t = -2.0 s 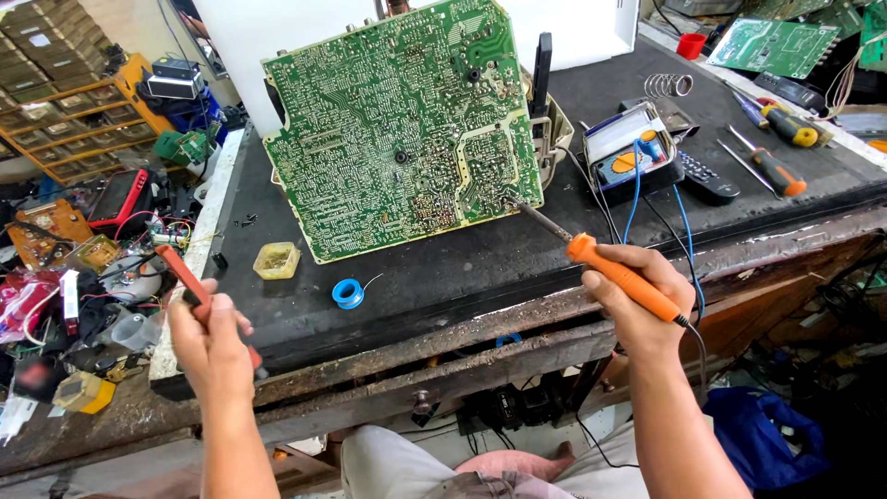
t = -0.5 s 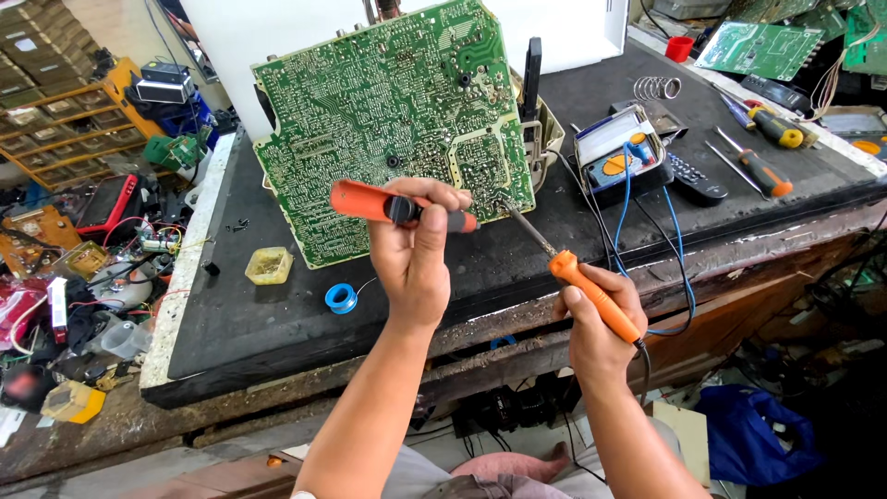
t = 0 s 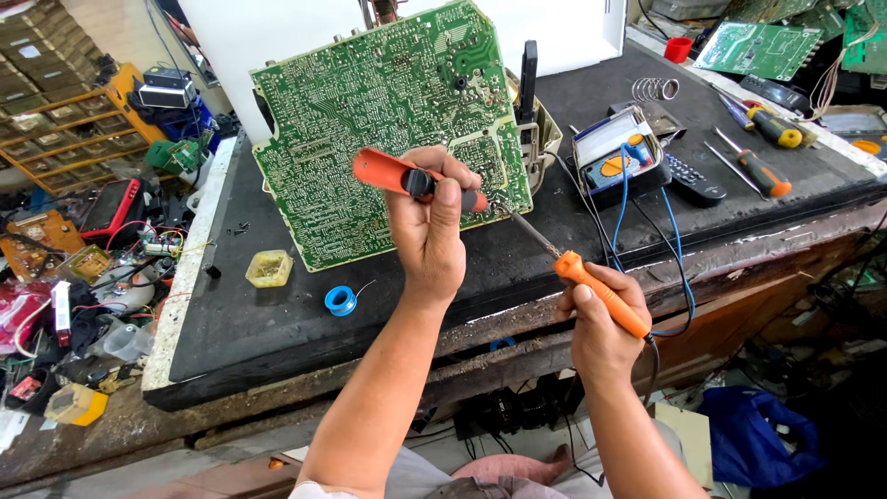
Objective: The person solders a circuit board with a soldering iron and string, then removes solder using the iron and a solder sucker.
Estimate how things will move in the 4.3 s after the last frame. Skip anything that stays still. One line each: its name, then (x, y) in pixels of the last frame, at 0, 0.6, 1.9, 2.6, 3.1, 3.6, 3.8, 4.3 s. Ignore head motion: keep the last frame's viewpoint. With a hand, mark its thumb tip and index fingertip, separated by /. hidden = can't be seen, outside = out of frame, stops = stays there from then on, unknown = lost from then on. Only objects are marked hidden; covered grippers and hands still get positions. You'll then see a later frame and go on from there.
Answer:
orange soldering iron: (581, 276) (577, 273) (577, 271) (577, 273) (631, 283) (597, 277) (582, 273) (579, 272)
red and black solder sucker: (424, 184) (427, 183) (436, 181) (457, 193) (506, 219) (468, 221) (451, 224) (427, 231)
left hand: (450, 180)/(448, 159) (453, 179)/(452, 156) (463, 179)/(464, 161) (488, 194)/(489, 183) (540, 235)/(542, 203) (501, 226)/(493, 190) (480, 226)/(473, 197) (451, 229)/(439, 205)
right hand: (578, 290)/(591, 271) (575, 286)/(587, 267) (576, 282)/(587, 264) (575, 285)/(586, 266) (638, 302)/(646, 279) (598, 290)/(610, 269) (584, 286)/(595, 265) (579, 283)/(589, 262)

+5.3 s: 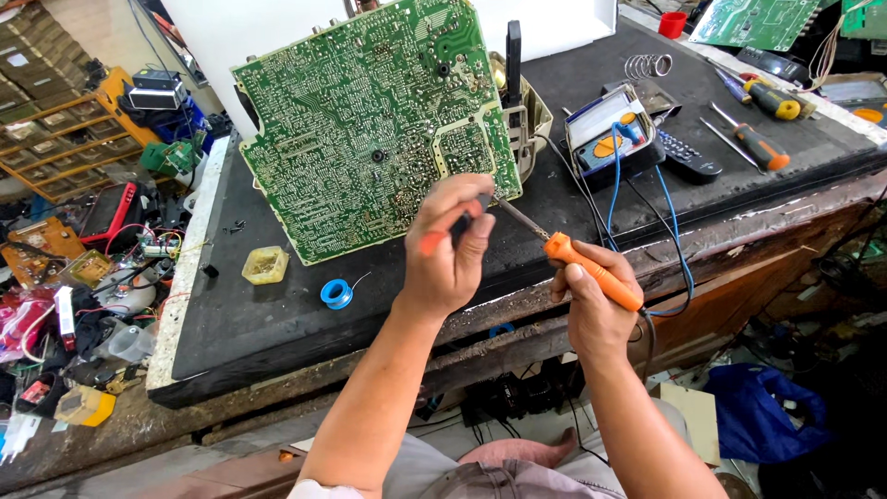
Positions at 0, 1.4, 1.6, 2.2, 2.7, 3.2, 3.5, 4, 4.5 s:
orange soldering iron: (571, 256) (575, 255) (573, 256) (552, 271) (567, 262) (569, 260) (558, 269) stops
red and black solder sucker: (452, 225) (433, 281) (428, 275) (428, 273) (428, 274) (427, 276) (426, 275) (426, 275) (430, 263)
left hand: (475, 210)/(469, 188) (453, 269)/(440, 243) (447, 264)/(431, 234) (445, 264)/(430, 233) (447, 263)/(432, 232) (446, 265)/(430, 235) (446, 264)/(429, 235) (445, 267)/(426, 239) (453, 270)/(450, 253)
right hand: (574, 269)/(584, 247) (578, 265)/(584, 245) (577, 267)/(584, 247) (538, 288)/(550, 264) (565, 275)/(574, 252) (568, 275)/(577, 252) (553, 282)/(573, 256) (553, 282)/(568, 259) (553, 287)/(570, 263)

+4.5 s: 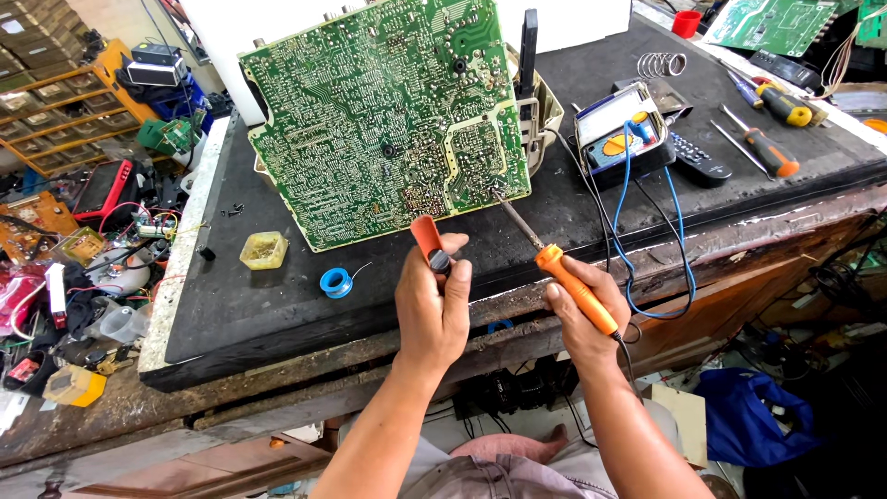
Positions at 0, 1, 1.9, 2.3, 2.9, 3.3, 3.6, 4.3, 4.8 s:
orange soldering iron: (559, 270) (560, 268) (604, 278) (586, 264) (574, 257) (562, 263) stops
red and black solder sucker: (437, 256) (426, 240) (470, 255) (431, 281) (439, 276) (432, 271) stops
left hand: (460, 265)/(457, 247) (449, 235)/(432, 216) (506, 254)/(493, 223) (420, 276)/(465, 297) (457, 262)/(449, 240) (442, 257)/(434, 229) (445, 257)/(434, 229) (452, 261)/(440, 233) (448, 260)/(443, 247)
right hand: (558, 286)/(576, 263) (555, 285)/(572, 260) (604, 292)/(615, 268) (593, 275)/(596, 255) (578, 268)/(583, 247) (565, 276)/(578, 255) (561, 276)/(574, 252) (554, 284)/(570, 256) (556, 282)/(572, 257)

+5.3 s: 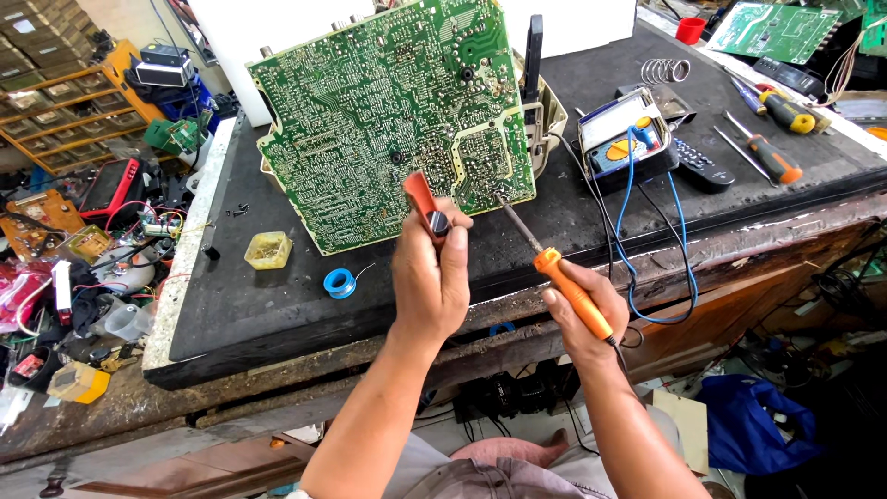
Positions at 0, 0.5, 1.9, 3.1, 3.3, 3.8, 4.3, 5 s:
orange soldering iron: (557, 273) (554, 275) (595, 267) (590, 260) (587, 259) stops
red and black solder sucker: (434, 218) (441, 221) (440, 318) (460, 275) (469, 266) (475, 258) (476, 253) (482, 251)
left hand: (454, 228)/(453, 210) (466, 214)/(450, 194) (424, 282)/(459, 320) (476, 259)/(473, 239) (484, 249)/(481, 232) (486, 240)/(484, 224) (491, 236)/(490, 221) (492, 230)/(485, 233)
right hand: (553, 286)/(573, 262) (540, 289)/(557, 265) (595, 279)/(604, 258) (595, 269)/(602, 258) (585, 269)/(598, 256) stops

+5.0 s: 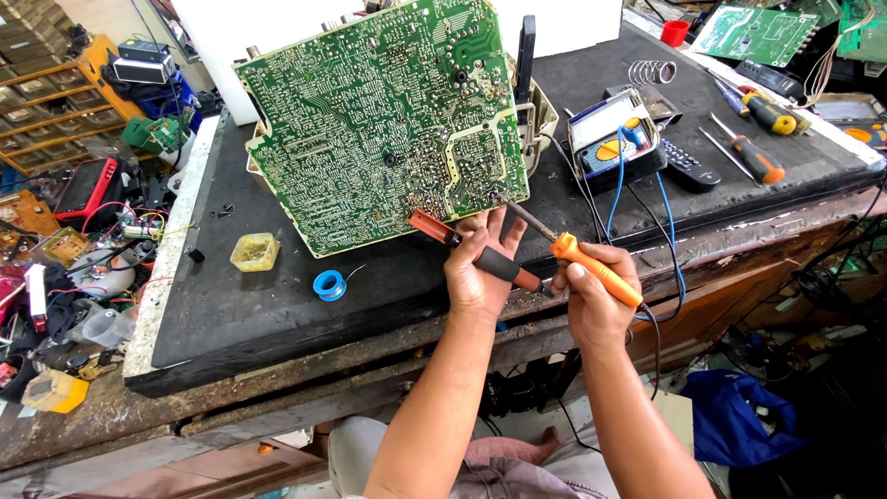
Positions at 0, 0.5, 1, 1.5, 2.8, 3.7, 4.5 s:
red and black solder sucker: (475, 251) (476, 248) (474, 248) (475, 251) (473, 269) (441, 227) (437, 243)
left hand: (486, 229)/(478, 233) (487, 227)/(479, 232) (488, 229)/(480, 232) (489, 230)/(483, 229) (485, 236)/(489, 241) (461, 231)/(459, 219) (464, 234)/(450, 211)

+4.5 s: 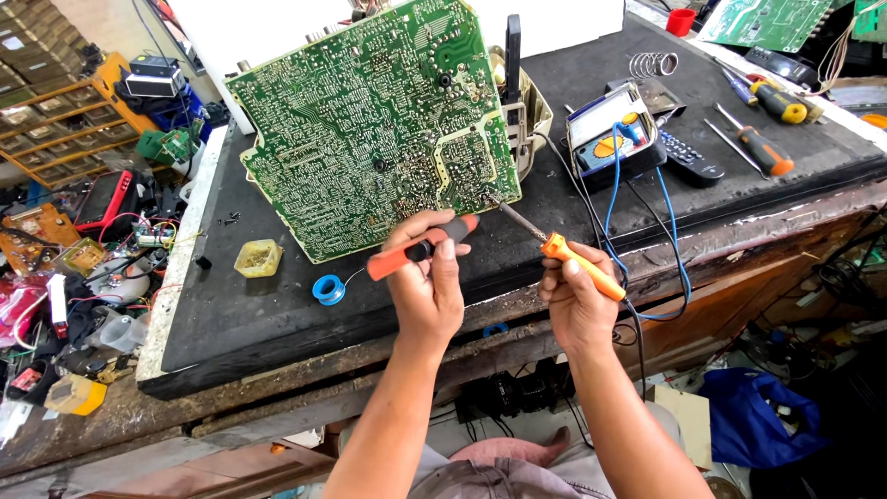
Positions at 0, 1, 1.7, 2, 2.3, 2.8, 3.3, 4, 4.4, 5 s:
orange soldering iron: (565, 254) (590, 267) (582, 261) (573, 260) (570, 259) (569, 255) (565, 254) (567, 250) (568, 251) (589, 266)
red and black solder sucker: (423, 247) (485, 258) (429, 294) (405, 253) (409, 223) (418, 213) (414, 244) (428, 255) (440, 253) (438, 296)
left hand: (449, 237)/(436, 215) (505, 247)/(491, 223) (435, 281)/(458, 280) (431, 250)/(437, 231) (438, 217)/(440, 209) (453, 208)/(451, 197) (437, 237)/(434, 218) (448, 251)/(433, 230) (462, 247)/(445, 225) (458, 322)/(480, 297)
right hand: (569, 265)/(574, 249) (596, 278)/(597, 262) (590, 273)/(598, 258) (568, 277)/(586, 261) (566, 278)/(582, 262) (571, 268)/(579, 256) (578, 260)/(576, 251) (583, 255)/(582, 247) (583, 258)/(582, 250) (610, 275)/(609, 262)

